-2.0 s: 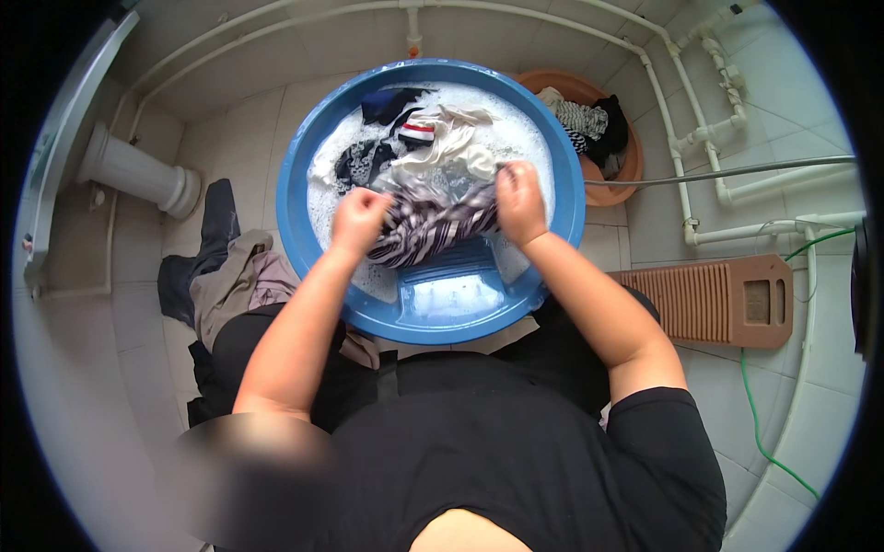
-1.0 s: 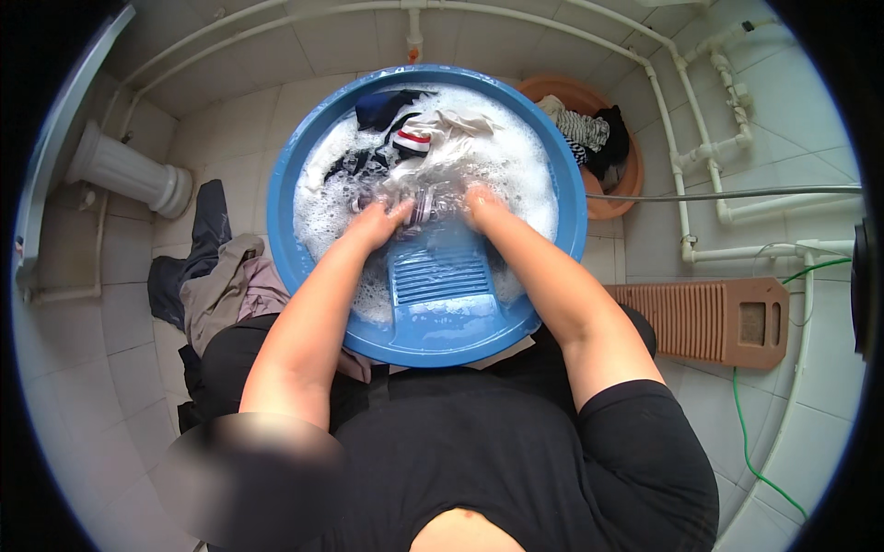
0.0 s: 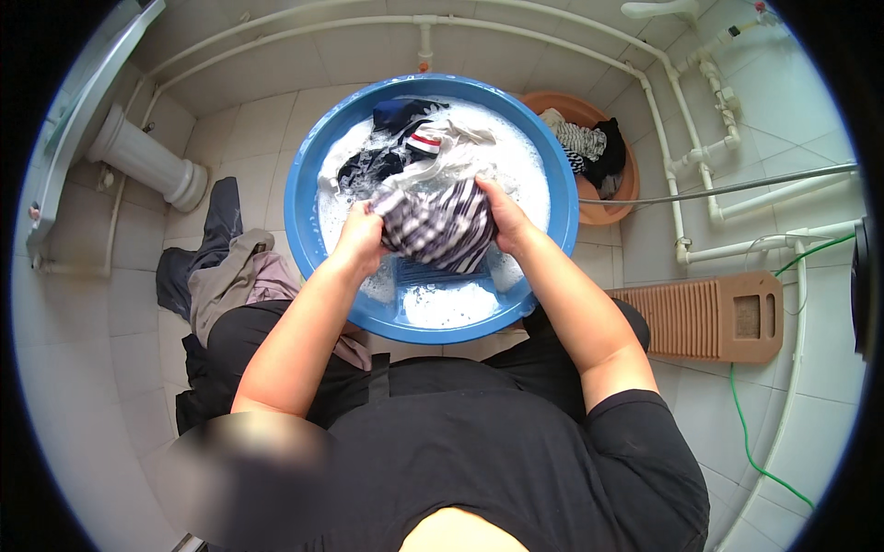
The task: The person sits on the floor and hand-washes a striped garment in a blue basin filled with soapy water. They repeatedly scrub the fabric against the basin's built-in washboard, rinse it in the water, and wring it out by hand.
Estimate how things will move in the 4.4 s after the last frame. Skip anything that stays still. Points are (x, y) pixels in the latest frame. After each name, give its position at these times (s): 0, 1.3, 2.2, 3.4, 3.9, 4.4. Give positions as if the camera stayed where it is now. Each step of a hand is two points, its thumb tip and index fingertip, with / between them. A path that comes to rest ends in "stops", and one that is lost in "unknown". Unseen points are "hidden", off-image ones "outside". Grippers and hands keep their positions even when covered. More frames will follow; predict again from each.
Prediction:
purple and white striped garment: (435, 225) (441, 257) (440, 253) (425, 214) (420, 204) (408, 220)
left hand: (393, 203)/(397, 195) (426, 224)/(423, 224) (428, 239)/(421, 232) (347, 160)/(349, 183) (415, 222)/(389, 185) (371, 221)/(373, 209)
right hand: (478, 176)/(457, 187) (435, 217)/(444, 224) (435, 238)/(449, 229) (511, 160)/(511, 172) (430, 206)/(432, 183) (447, 202)/(456, 187)

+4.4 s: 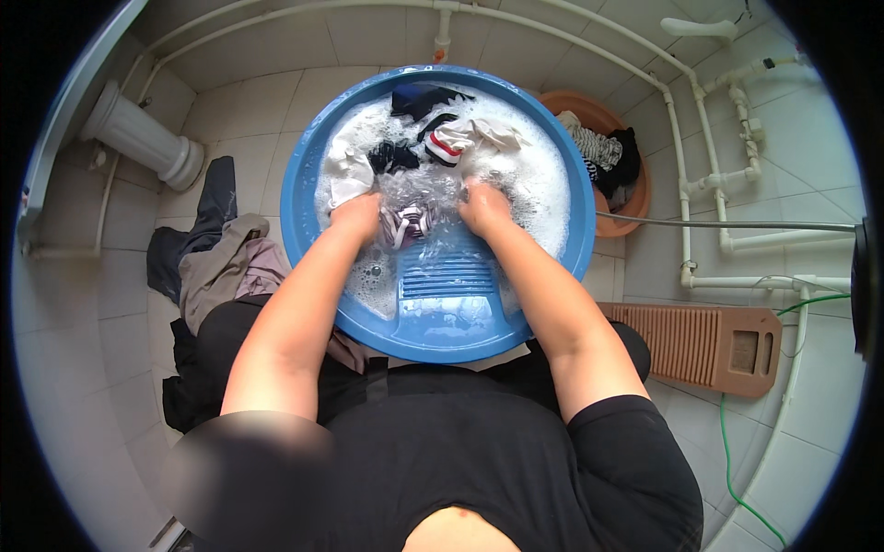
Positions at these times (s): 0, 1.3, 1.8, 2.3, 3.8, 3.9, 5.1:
purple and white striped garment: (413, 221) (446, 230) (448, 289) (445, 267) (450, 296) (450, 295) (435, 208)
left hand: (374, 218)/(377, 205) (395, 182)/(417, 192) (441, 247)/(436, 237) (438, 258)/(429, 255) (447, 260)/(441, 260) (446, 257)/(439, 257) (328, 182)/(317, 167)
right hand: (456, 205)/(466, 189) (485, 194)/(457, 196) (449, 245)/(452, 234) (452, 262)/(464, 236) (451, 259)/(455, 261) (449, 255)/(454, 258) (560, 182)/(566, 172)

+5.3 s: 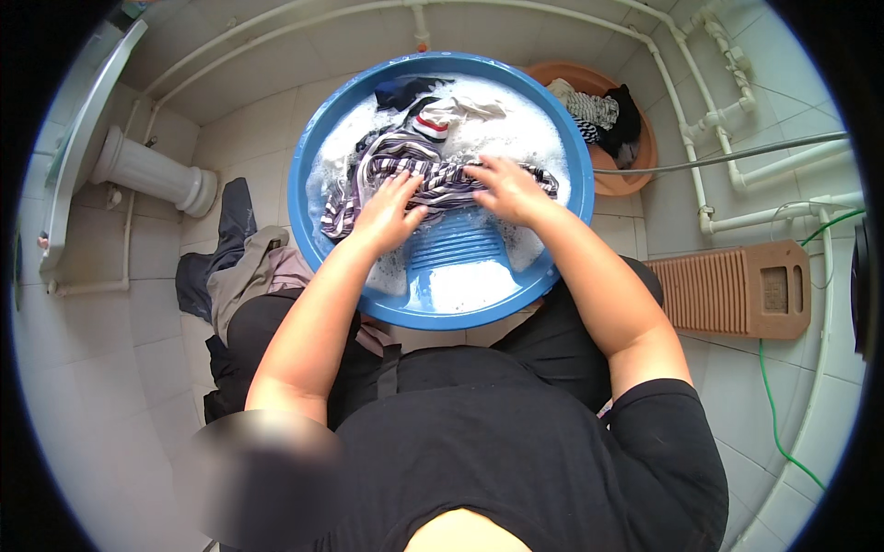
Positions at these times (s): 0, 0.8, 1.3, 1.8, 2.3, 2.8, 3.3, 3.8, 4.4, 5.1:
purple and white striped garment: (431, 182) (438, 171) (424, 195) (407, 182) (395, 193) (441, 196) (421, 187) (431, 198) (415, 188) (412, 195)
left hand: (424, 214)/(417, 178) (375, 173)/(383, 172) (389, 194)/(407, 185) (377, 161)/(407, 156) (413, 176)/(435, 183) (394, 161)/(420, 162) (395, 166)/(406, 156) (417, 165)/(439, 175) (365, 153)/(394, 146) (404, 180)/(421, 188)
right hand: (477, 197)/(469, 167) (482, 137)/(478, 141) (480, 192)/(484, 169) (428, 186)/(428, 175) (423, 183)/(435, 193) (488, 139)/(498, 152) (436, 188)/(445, 179) (454, 171)/(463, 164) (457, 186)/(461, 180) (395, 219)/(411, 229)

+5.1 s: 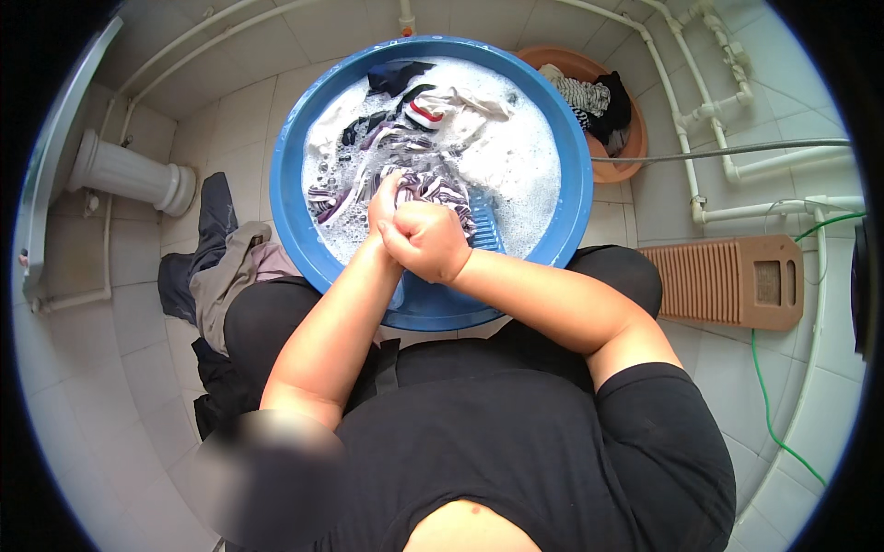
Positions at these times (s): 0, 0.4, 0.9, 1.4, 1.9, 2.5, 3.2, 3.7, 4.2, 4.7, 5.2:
purple and white striped garment: (412, 186) (419, 183) (401, 140) (432, 199) (436, 181) (453, 185) (412, 186) (429, 207) (428, 194) (416, 215) (438, 200)
left hand: (402, 171)/(419, 179) (407, 171)/(419, 192) (354, 125)/(397, 110) (398, 168)/(400, 166) (392, 156)/(410, 163) (407, 169)/(422, 176) (362, 149)/(395, 138) (396, 166)/(403, 164) (395, 161)/(410, 160) (411, 167)/(430, 176) (413, 172)/(390, 158)
right hand: (396, 213)/(411, 223) (394, 221)/(411, 228) (434, 191)/(420, 180) (461, 163)/(476, 155) (390, 215)/(393, 191) (411, 193)/(423, 196) (442, 179)/(441, 170) (458, 170)/(482, 162) (381, 241)/(384, 222) (415, 194)/(425, 195) (461, 171)/(483, 165)

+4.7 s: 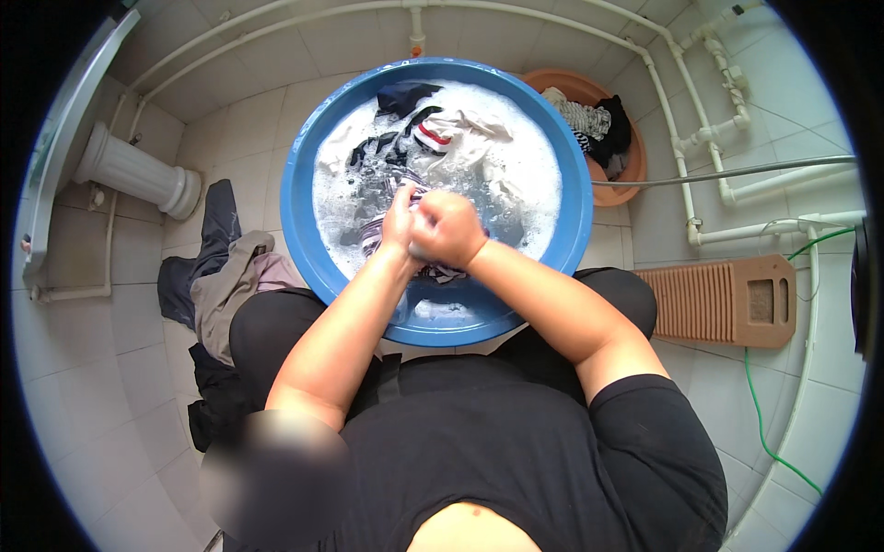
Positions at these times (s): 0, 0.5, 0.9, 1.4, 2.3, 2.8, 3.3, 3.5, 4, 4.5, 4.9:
purple and white striped garment: (417, 235) (438, 220) (433, 211) (431, 247) (426, 211) (440, 237) (427, 227) (426, 211) (415, 230) (409, 193) (412, 204)
left hand: (414, 188)/(432, 197) (415, 193)/(392, 177) (404, 188)/(418, 188) (403, 182)/(433, 191) (396, 184)/(422, 191) (414, 182)/(442, 189) (396, 177)/(410, 173) (397, 179)/(420, 180) (396, 186)/(429, 193) (372, 158)/(412, 150) (372, 180)/(389, 173)
right hand: (417, 215)/(427, 216) (461, 192)/(482, 186) (390, 252)/(398, 242) (419, 204)/(428, 202) (398, 229)/(409, 221) (445, 179)/(456, 174) (440, 196)/(452, 183) (388, 253)/(390, 232) (401, 232)/(411, 214) (451, 167)/(434, 180) (455, 161)/(436, 163)

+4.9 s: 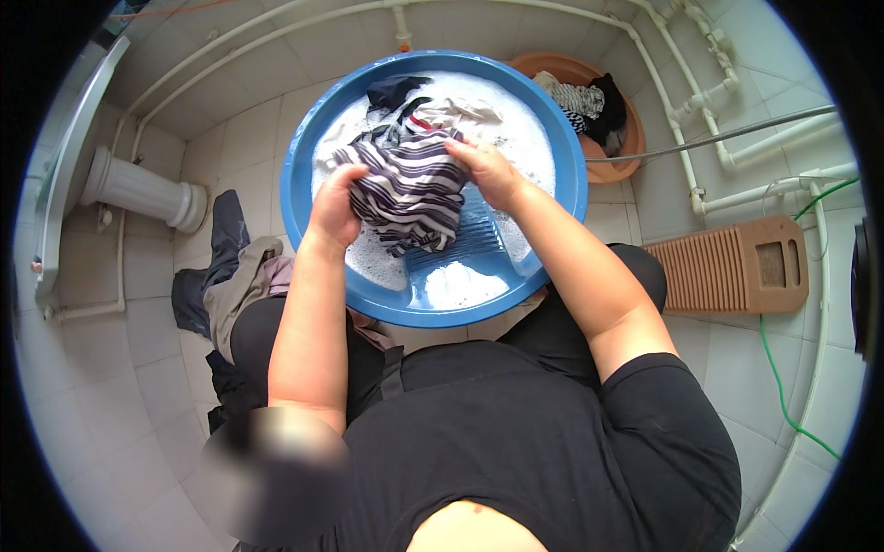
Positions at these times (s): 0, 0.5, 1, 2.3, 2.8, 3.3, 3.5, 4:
purple and white striped garment: (407, 190) (430, 209) (433, 207) (435, 212) (400, 217) (410, 216) (432, 213) (423, 213)
left hand: (367, 171)/(383, 163) (422, 222)/(415, 195) (385, 174)/(395, 172) (396, 169)/(423, 172) (390, 165)/(408, 165) (394, 184)/(413, 193) (404, 174)/(427, 179) (387, 162)/(409, 161)
right hand: (444, 145)/(427, 149) (441, 222)/(440, 190) (462, 158)/(475, 145) (443, 154)/(464, 154) (395, 209)/(402, 194) (385, 227)/(400, 227) (440, 156)/(453, 160) (418, 180)/(419, 173)

